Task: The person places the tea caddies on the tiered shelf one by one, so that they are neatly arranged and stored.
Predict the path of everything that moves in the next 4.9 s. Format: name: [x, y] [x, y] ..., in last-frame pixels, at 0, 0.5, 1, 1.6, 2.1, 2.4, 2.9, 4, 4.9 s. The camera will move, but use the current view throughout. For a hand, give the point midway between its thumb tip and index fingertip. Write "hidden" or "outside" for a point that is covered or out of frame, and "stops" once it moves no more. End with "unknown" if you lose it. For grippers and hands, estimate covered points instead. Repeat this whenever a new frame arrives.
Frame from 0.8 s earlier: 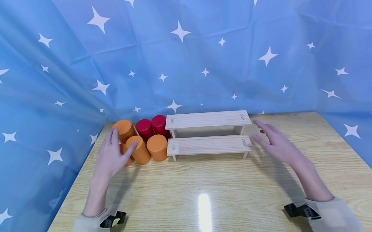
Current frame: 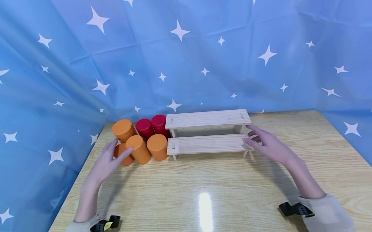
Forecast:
small short orange tea caddy: [124, 155] [124, 154] [123, 155] [112, 144] [107, 135] [122, 133] [153, 136] [207, 139] [227, 137]
left hand: [127, 143] [129, 149] [129, 151] [116, 141] [110, 131] [126, 130] [159, 132] [216, 138] [236, 135]
right hand: [250, 132] [248, 139] stops

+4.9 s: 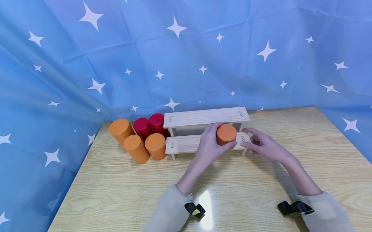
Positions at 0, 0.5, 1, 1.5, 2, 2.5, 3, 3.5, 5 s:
left hand: [235, 134] [239, 130] [239, 129] [233, 128] [218, 125] [196, 128] [169, 129] [153, 133] [139, 143]

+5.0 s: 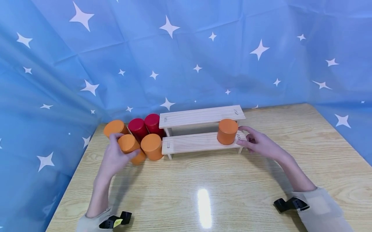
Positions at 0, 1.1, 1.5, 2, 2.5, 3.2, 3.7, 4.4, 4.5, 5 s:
slim tall orange tea caddy: [131, 148] [159, 140] [172, 138] [189, 136] [199, 134] [204, 131] stops
left hand: [135, 144] [167, 135] [180, 134] [198, 131] [208, 127] [213, 123] [211, 121] [196, 127] [191, 129] [170, 137]

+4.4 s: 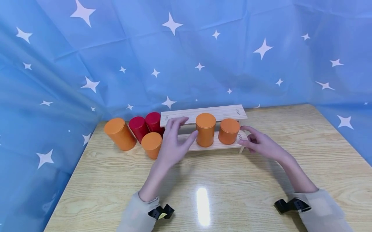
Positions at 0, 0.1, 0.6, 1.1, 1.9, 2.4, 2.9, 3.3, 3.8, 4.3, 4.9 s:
wide short orange tea caddy: [152, 145] [152, 145] [152, 145] [152, 145] [152, 142] [152, 137] [171, 141] [177, 139] [183, 136] stops
left hand: [197, 126] [192, 128] [171, 136] [162, 138] [158, 138] [157, 133] [178, 138] [184, 135] [190, 131] [189, 130] [174, 121]

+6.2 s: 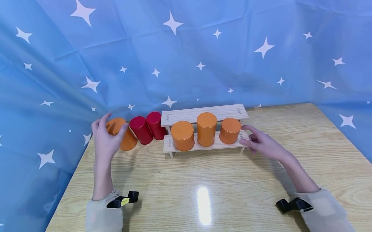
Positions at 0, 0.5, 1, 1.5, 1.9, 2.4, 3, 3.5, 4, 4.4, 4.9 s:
large tall orange tea caddy: [121, 134] [121, 134] [121, 134] [115, 126] [112, 120] [130, 116] [152, 111] [165, 105] [181, 93] [202, 87] [218, 89]
left hand: [122, 119] [120, 124] [121, 127] [116, 119] [114, 113] [132, 110] [156, 106] [170, 101] [187, 89] [208, 82] [224, 83]

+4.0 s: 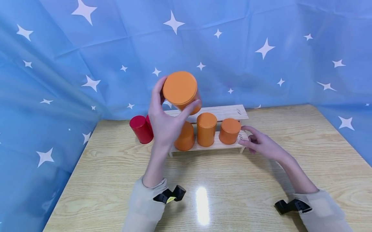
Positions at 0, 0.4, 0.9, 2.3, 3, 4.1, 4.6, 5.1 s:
large tall orange tea caddy: [183, 93] [203, 87] [219, 89] [231, 96] stops
left hand: [187, 89] [208, 82] [225, 83] [237, 85] [232, 80] [191, 100] [171, 104] [158, 110]

